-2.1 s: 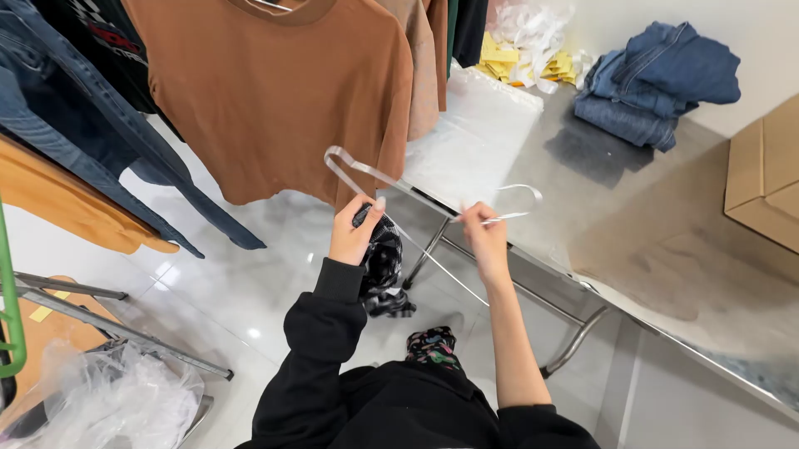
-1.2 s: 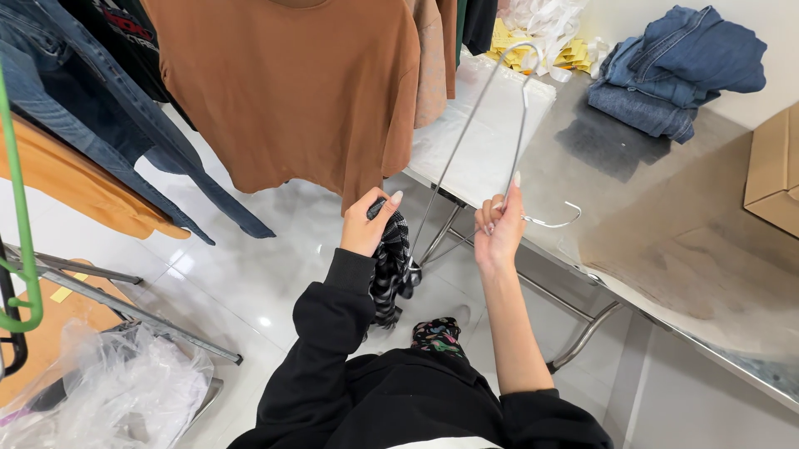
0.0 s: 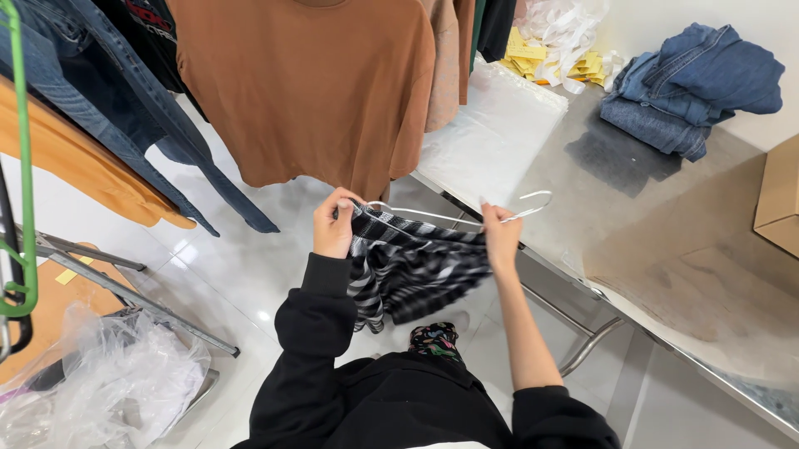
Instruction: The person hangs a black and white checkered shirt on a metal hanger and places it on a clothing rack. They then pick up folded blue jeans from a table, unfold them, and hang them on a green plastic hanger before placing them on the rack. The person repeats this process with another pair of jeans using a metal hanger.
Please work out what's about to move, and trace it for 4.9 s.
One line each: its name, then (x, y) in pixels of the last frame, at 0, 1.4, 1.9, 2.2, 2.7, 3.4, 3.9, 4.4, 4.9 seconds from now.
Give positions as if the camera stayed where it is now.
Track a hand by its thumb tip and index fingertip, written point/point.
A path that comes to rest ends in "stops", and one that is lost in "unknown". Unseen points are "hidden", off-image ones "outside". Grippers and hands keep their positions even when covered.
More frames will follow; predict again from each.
black and white checkered pants: (409, 266) (444, 251) (398, 245) (373, 213) (290, 87) (275, 71) (290, 69) (290, 72) (283, 63)
metal wire hanger: (468, 224) (461, 194) (407, 181) (365, 131) outside outside outside stops
left hand: (348, 191)/(365, 203) (364, 213)/(365, 201) (323, 207)/(323, 193) (322, 166)/(304, 145) (311, 125)/(316, 131) (306, 123)/(311, 128) (401, 142)/(402, 138) (467, 242)/(475, 231) (456, 184)/(453, 175)
right hand: (484, 202)/(483, 226) (451, 171)/(469, 199) (468, 207)/(463, 190) (447, 154)/(439, 155) (389, 11)/(384, 5) (355, 27)/outside (392, 67)/(394, 60) (397, 60)/(407, 70) (395, 60)/(403, 64)

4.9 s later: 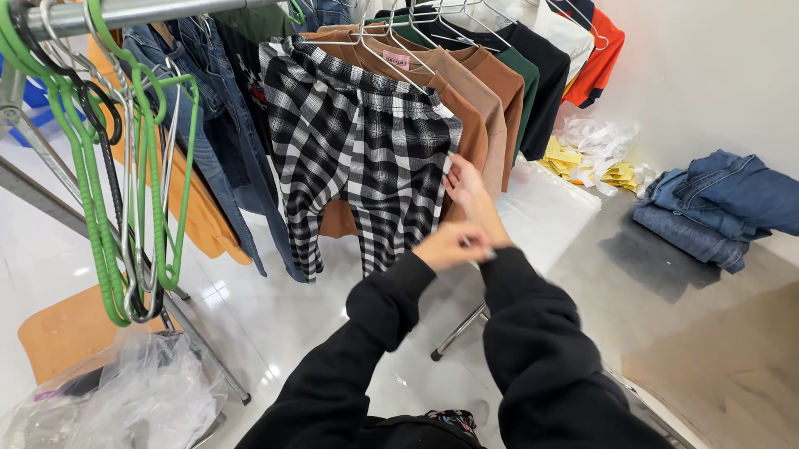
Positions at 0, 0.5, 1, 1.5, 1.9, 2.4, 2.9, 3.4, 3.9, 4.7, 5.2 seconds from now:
black and white checkered pants: (360, 143) (402, 200) stops
dark blue jeans: (749, 191) (749, 191) (749, 191) (749, 191) (749, 191) (748, 188) (743, 228) (664, 264) (587, 299) (623, 370) (571, 405)
left hand: (492, 256)/(490, 248) (455, 204)/(455, 203) (548, 215)/(556, 223) (627, 221)/(634, 229) (635, 218)/(642, 227) (621, 218)/(627, 227) (682, 245)/(639, 211) (624, 309)/(603, 260) (551, 308)/(546, 277) (530, 329)/(520, 313) (555, 353)/(528, 352)
right hand: (448, 151)/(454, 155) (470, 190)/(477, 174) (694, 305)/(688, 297) (722, 312)/(714, 309) (702, 241)/(712, 242) (729, 208)/(719, 218) (705, 253)/(709, 259) (622, 275)/(628, 276) (661, 339)/(653, 336) (654, 396)/(673, 400) (619, 391)/(637, 395)

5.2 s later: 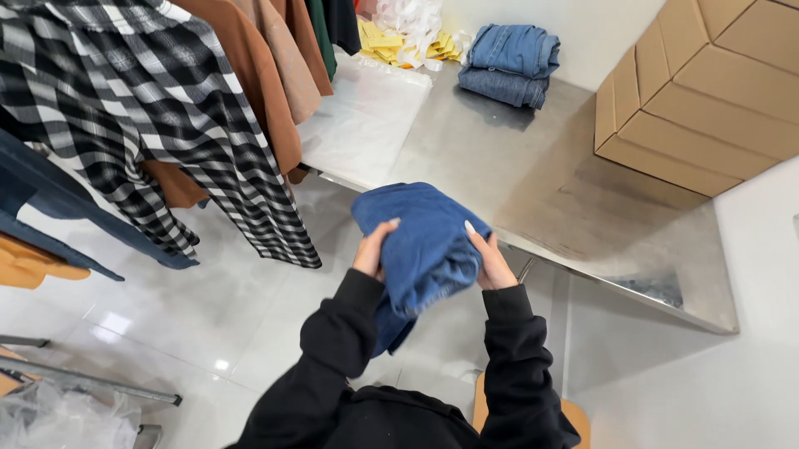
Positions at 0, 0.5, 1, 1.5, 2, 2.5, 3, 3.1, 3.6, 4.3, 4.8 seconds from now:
dark blue jeans: (418, 247) (409, 230) (448, 237) (419, 240) (439, 211) (412, 277) (439, 248) (440, 250) (406, 253) (406, 210) (429, 256)
left hand: (406, 214)/(396, 226) (415, 214)/(417, 219) (435, 223)/(435, 225) (412, 213)/(402, 226) (382, 201)/(359, 202) (396, 206)/(386, 210) (414, 222)/(387, 176) (426, 253)/(415, 213) (413, 195)/(391, 185) (379, 186)/(389, 176) (419, 204)/(418, 196)
right hand: (463, 223)/(487, 223) (441, 233)/(456, 219) (480, 228)/(481, 229) (429, 279)/(481, 197) (481, 207)/(474, 197) (440, 253)/(470, 214) (488, 206)/(478, 213) (477, 206)/(468, 211) (401, 221)/(409, 207) (388, 213)/(393, 197) (434, 227)/(436, 221)

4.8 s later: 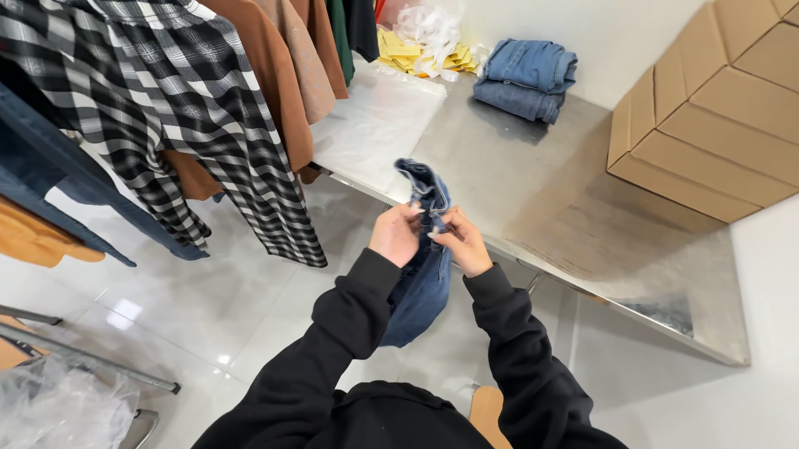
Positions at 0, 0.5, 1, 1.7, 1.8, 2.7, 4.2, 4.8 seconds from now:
dark blue jeans: (422, 262) (348, 264) (224, 266) (87, 315) (93, 313) (243, 238) (352, 218) (352, 204)
green plastic hanger: hidden hidden outside outside outside (224, 116) (324, 136) (327, 129)
left hand: (419, 210)/(418, 202) (226, 217)/(229, 222) (41, 264)/(40, 266) (34, 228)/(41, 213) (2, 226)/(21, 206) (123, 192)/(84, 197) (224, 132)/(218, 155) (220, 144)/(219, 161)
right hand: (432, 234)/(434, 228) (455, 198)/(459, 196) (315, 152)/(306, 158) outside (22, 181)/(45, 205) (325, 151)/(321, 175) (455, 161)/(432, 150) (438, 147)/(429, 127)

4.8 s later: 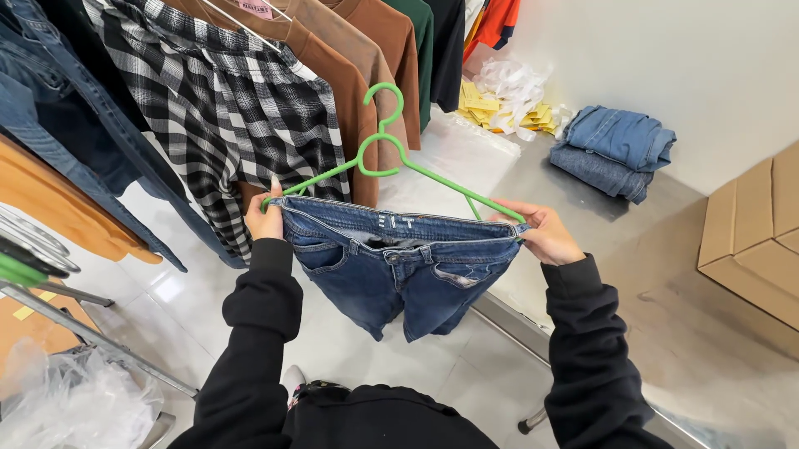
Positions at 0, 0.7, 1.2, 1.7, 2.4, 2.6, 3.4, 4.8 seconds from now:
dark blue jeans: (397, 264) (400, 273) (393, 274) (388, 266) (399, 279) (399, 276) (392, 270) (356, 281)
green plastic hanger: (385, 177) (374, 182) (381, 182) (372, 181) (382, 184) (392, 186) (371, 177) (402, 193)
left hand: (279, 179)/(274, 194) (277, 173)/(274, 185) (259, 190)/(271, 203) (263, 194)/(261, 201) (287, 185)/(281, 191) (277, 184)/(279, 194) (261, 189)/(259, 201) (282, 199)/(282, 205)
right hand: (502, 226)/(495, 201) (500, 241)/(490, 217) (503, 242)/(491, 202) (506, 221)/(504, 201) (523, 232)/(511, 222) (519, 234)/(503, 219) (511, 221)/(508, 202) (454, 227)/(449, 226)

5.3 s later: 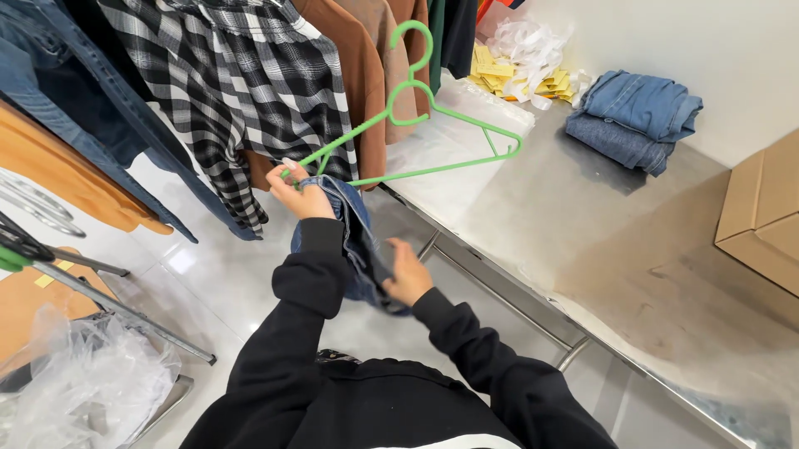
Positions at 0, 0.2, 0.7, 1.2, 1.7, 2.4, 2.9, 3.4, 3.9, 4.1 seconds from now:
dark blue jeans: (350, 243) (357, 245) (390, 239) (393, 250) (384, 260) (393, 262) (391, 256) (365, 241) (371, 260) (385, 261)
green plastic hanger: (409, 135) (381, 131) (388, 142) (405, 178) (408, 203) (503, 155) (465, 173) (424, 187) (439, 179) (406, 208)
left hand: (289, 160)/(287, 168) (260, 160)/(260, 168) (259, 165)/(258, 169) (277, 167)/(278, 168) (295, 165)/(278, 144) (312, 196)/(316, 218) (320, 153)/(339, 178) (333, 145)/(350, 175) (330, 151)/(350, 179) (338, 144)/(359, 171)
right hand: (386, 280)/(389, 239) (441, 252)/(444, 238) (495, 203)/(481, 215) (464, 183)/(488, 158) (439, 207)/(442, 226) (527, 186)/(487, 195) (480, 199)/(453, 219) (443, 206)/(448, 240) (473, 189)/(442, 201) (433, 210)/(429, 229)

